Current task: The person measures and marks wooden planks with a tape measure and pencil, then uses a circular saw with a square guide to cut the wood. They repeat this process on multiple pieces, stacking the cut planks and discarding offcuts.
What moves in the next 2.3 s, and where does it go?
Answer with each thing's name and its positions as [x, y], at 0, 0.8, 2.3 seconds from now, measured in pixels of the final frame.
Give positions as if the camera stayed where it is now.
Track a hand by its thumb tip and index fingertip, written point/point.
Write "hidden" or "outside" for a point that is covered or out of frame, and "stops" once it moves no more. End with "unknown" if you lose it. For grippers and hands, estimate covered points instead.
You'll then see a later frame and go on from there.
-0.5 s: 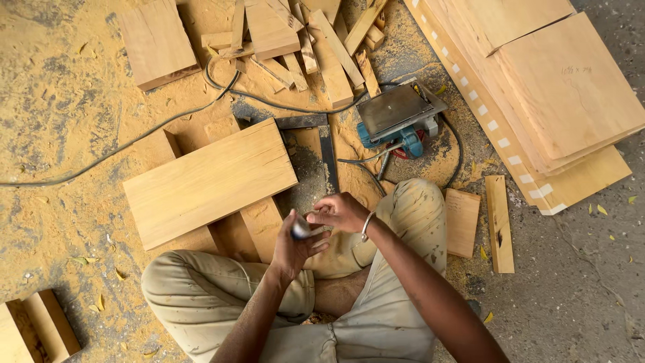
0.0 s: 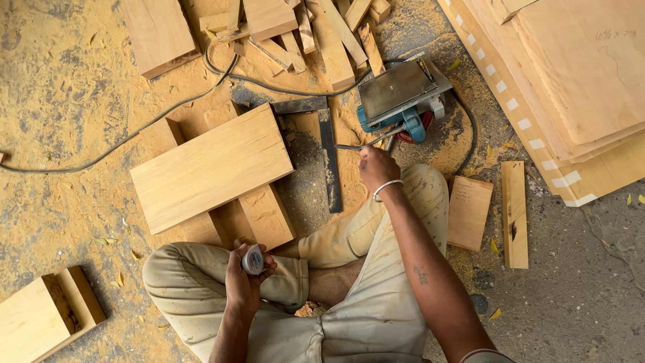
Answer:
small blue and silver tape measure: [253, 261] [255, 265] [240, 259]
left hand: [242, 246]/[261, 247] [246, 254]/[260, 254] [231, 241]/[240, 236]
right hand: [361, 161]/[363, 159] [450, 213]/[464, 205] [419, 223]/[424, 218]

